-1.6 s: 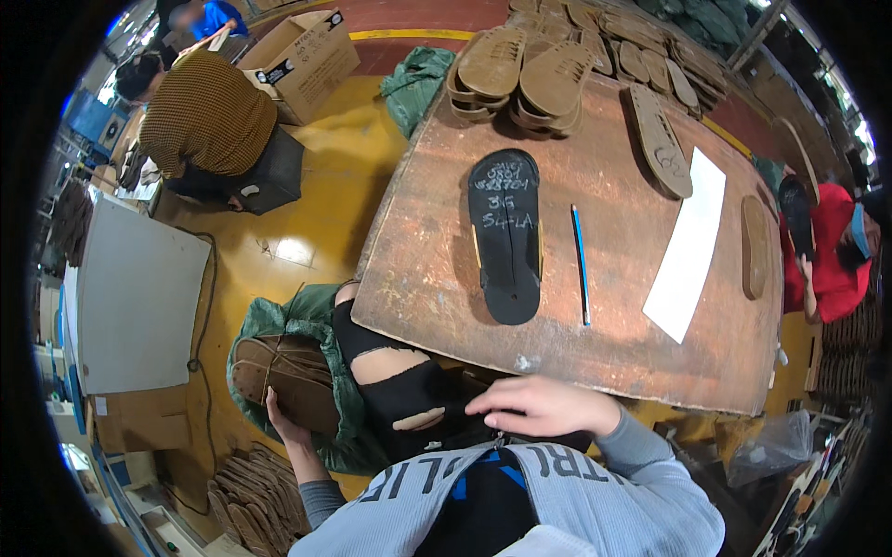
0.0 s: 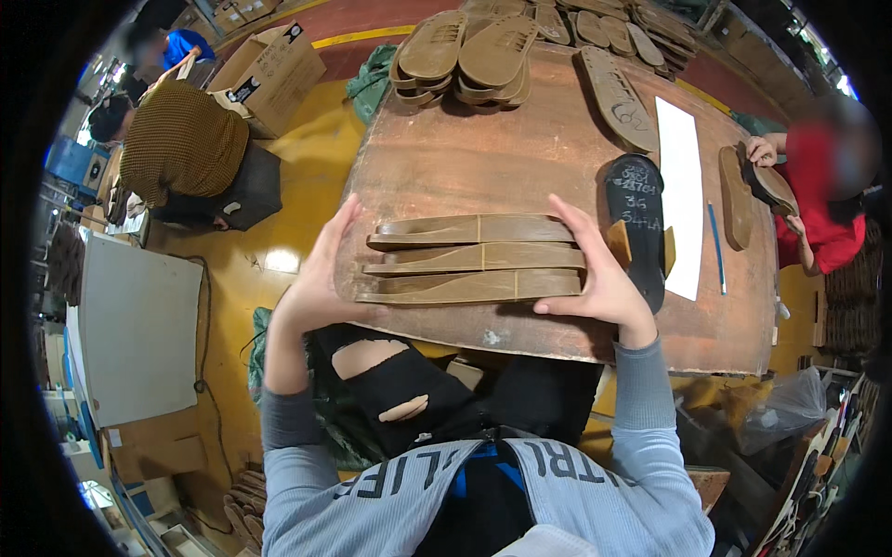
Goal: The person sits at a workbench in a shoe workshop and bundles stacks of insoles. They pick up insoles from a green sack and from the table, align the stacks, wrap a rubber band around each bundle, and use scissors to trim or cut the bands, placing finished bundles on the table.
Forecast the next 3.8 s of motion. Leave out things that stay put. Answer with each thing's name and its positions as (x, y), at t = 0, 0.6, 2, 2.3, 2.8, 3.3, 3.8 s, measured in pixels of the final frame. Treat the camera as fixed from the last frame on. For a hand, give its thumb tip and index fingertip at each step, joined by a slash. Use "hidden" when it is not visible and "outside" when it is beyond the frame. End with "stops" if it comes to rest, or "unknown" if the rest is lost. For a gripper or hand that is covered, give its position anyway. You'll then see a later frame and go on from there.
stack of brown insoles: (471, 259) (484, 246) (491, 247) (493, 253) (488, 263) (484, 247) (498, 252)
yellow rubber bands: (482, 256) (482, 256) (578, 263) hidden hidden hidden (553, 245)
left hand: (389, 311)/(378, 197) (424, 292)/(399, 183) (485, 295)/(473, 178) (484, 304)/(483, 188) (480, 292)/(482, 178) (473, 286)/(473, 166) (480, 291)/(477, 191)
right hand: (534, 306)/(541, 198) (545, 301)/(566, 206) (626, 296)/(628, 302) (734, 253)/(732, 243) (520, 249)/(500, 242) (507, 257)/(515, 251) (621, 251)/(606, 237)

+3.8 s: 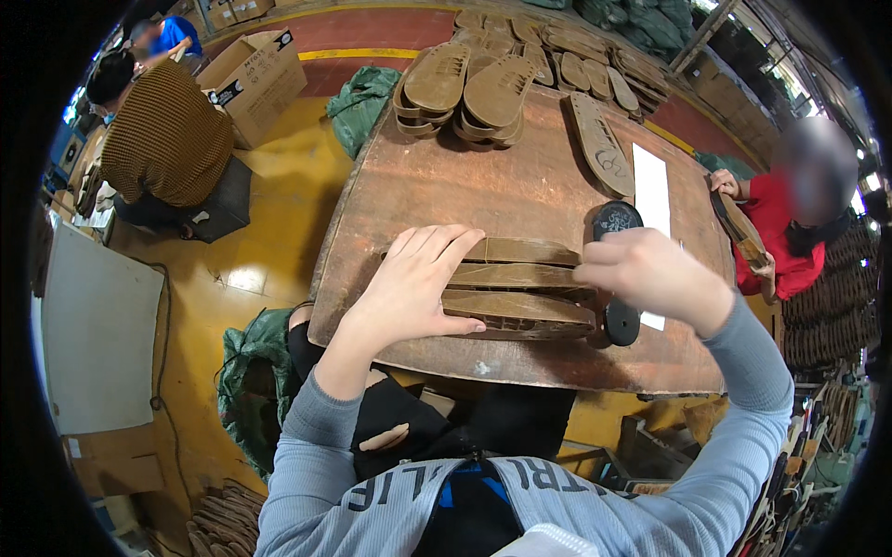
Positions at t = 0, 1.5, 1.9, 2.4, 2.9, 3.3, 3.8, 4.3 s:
stack of brown insoles: (495, 287) (512, 291) (486, 279) (477, 278) (490, 287) (518, 288) (500, 289) (495, 283)
left hand: (474, 323)/(479, 228) (449, 317)/(443, 231) (424, 286)/(433, 219) (408, 303)/(418, 219) (430, 316)/(430, 229) (456, 326)/(458, 239) (439, 331)/(405, 221) (424, 335)/(407, 233)
right hand: (607, 288)/(595, 276) (718, 287)/(718, 282) (799, 450)/(802, 447) (783, 462)/(787, 454) (797, 462)/(796, 464) (767, 384)/(777, 358) (553, 341)/(545, 244) (558, 342)/(561, 233)

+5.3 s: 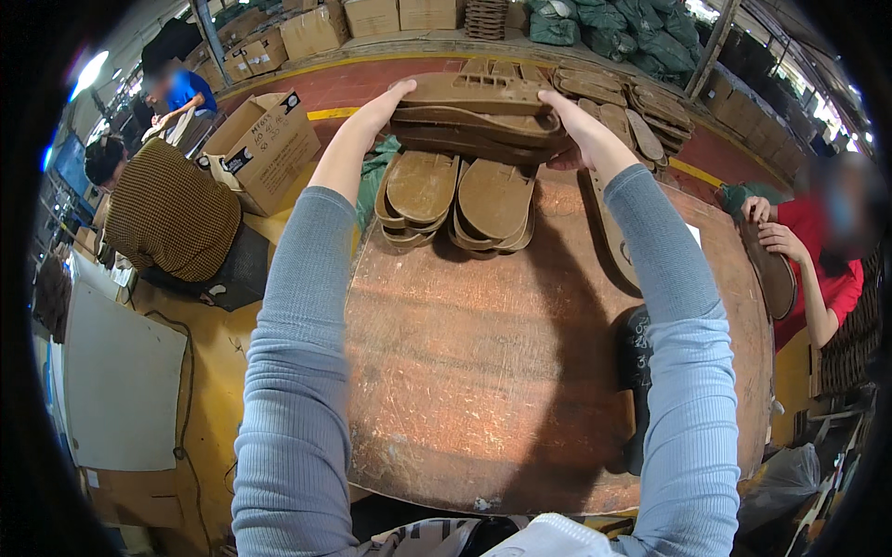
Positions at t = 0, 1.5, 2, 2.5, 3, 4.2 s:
stack of brown insoles: hidden hidden (304, 467) (298, 454) (300, 495) (295, 481)
left hand: (420, 77)/(406, 89) (328, 489)/(338, 486) (294, 468)/(301, 472) (296, 442)/(273, 453) (304, 501)/(293, 509) (321, 496)/(290, 490)
right hand: (540, 86)/(541, 109) (498, 501)/(484, 490) (442, 473)/(434, 465) (444, 462)/(437, 456) (445, 461)/(437, 448) (439, 468)/(429, 461)

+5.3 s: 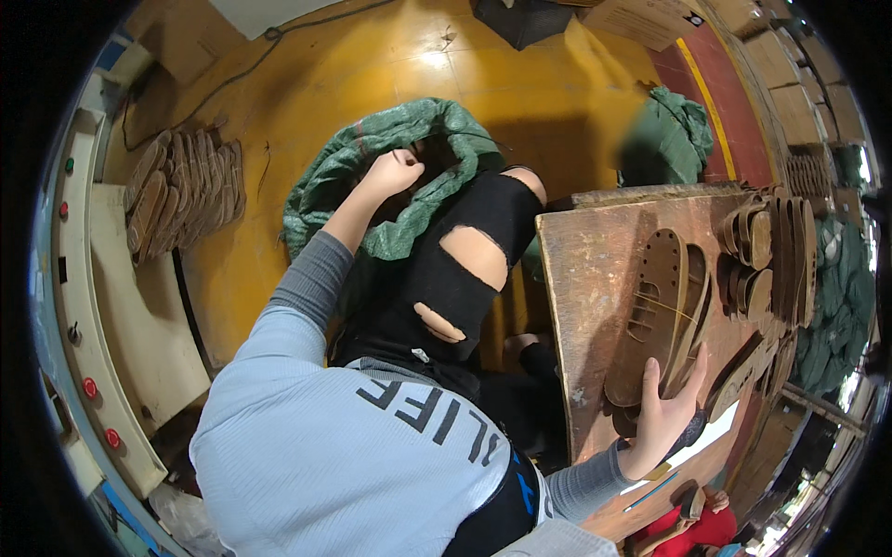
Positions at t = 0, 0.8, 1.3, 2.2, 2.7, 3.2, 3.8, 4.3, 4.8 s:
stack of brown insoles: (659, 317) (670, 315) (663, 314) (647, 322) (664, 312) (654, 337) (653, 332) (636, 321) (641, 305)
left hand: (425, 164)/(416, 159) (492, 108)/(485, 94) (598, 138)/(593, 112) (643, 254)/(642, 247) (661, 285)/(701, 174) (637, 301)/(689, 268) (488, 520)/(501, 519) (575, 505)/(581, 493) (618, 425)/(666, 416)
right hand: (657, 363)/(704, 344) (625, 344)/(695, 339) (612, 328)/(687, 326) (658, 359)/(694, 343) (621, 372)/(685, 328) (616, 390)/(693, 372) (607, 390)/(678, 371) stops

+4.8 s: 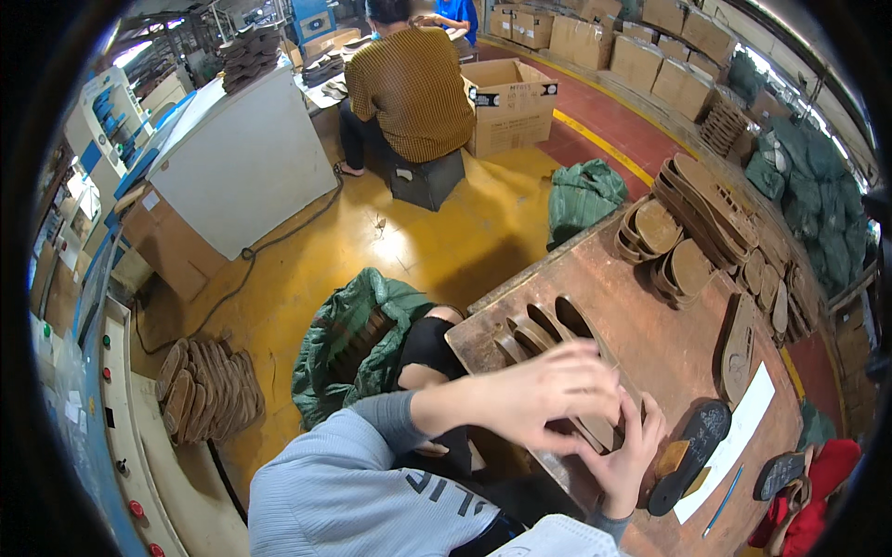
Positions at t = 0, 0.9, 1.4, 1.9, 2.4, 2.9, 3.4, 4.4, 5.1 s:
stack of brown insoles: (560, 355) (594, 382) (591, 384) (585, 384) (581, 395) (579, 392) (581, 383) (591, 386) (582, 379)
yellow rubber bands: hidden (582, 372) (586, 385) (524, 320) (590, 382) hidden hidden hidden (410, 234)
left hand: (570, 455)/(608, 424) (560, 327)/(578, 300) (564, 357)/(587, 370) (515, 302)/(511, 290) (590, 375)/(609, 377) (584, 364)/(602, 372) (484, 232)/(476, 226) (533, 384)/(541, 384) (462, 257)/(457, 264)
right hand: (578, 436)/(625, 390) (593, 451)/(658, 394) (585, 438)/(645, 375) (581, 443)/(639, 382) (580, 443)/(636, 382) (579, 442)/(636, 380) (580, 443)/(636, 380) (579, 443)/(637, 381) (584, 457)/(633, 392)

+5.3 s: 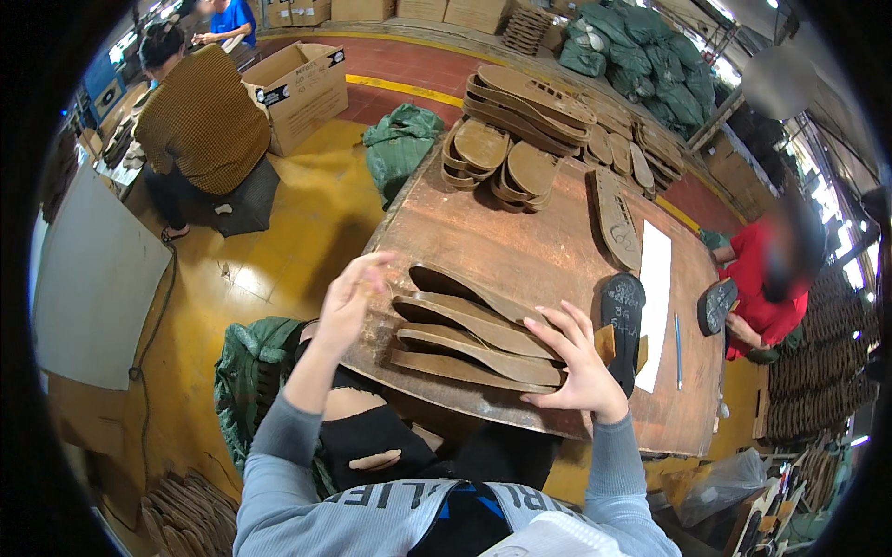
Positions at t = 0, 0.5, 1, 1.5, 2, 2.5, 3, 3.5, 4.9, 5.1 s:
stack of brown insoles: (477, 331) (496, 323) (522, 142) (504, 141) (513, 139) stops
green woven sack: (258, 387) (258, 387) (258, 387) (258, 387) (258, 387) (258, 387) hidden hidden (274, 415) (276, 424)
yellow rubber bands: (360, 292) (402, 269) (432, 121) (439, 210) (452, 329) (550, 412) (583, 433) (588, 430) hidden hidden
left hand: (371, 274)/(382, 279) (401, 228)/(411, 244) (434, 103)/(446, 112) (422, 95)/(434, 96) (457, 318)/(463, 310) (544, 415)/(545, 408) (578, 432)/(585, 421) (567, 428)/(579, 415) (307, 431)/(304, 432) (315, 442)/(288, 437)
right hand: (529, 397)/(527, 327) (560, 343)/(564, 279) (592, 138)/(575, 141) (592, 142)/(582, 137) (551, 329)/(547, 296) (554, 427)/(557, 403) (584, 451)/(588, 437) (609, 434)/(610, 426) (428, 389)/(418, 385) (429, 388)/(419, 383)

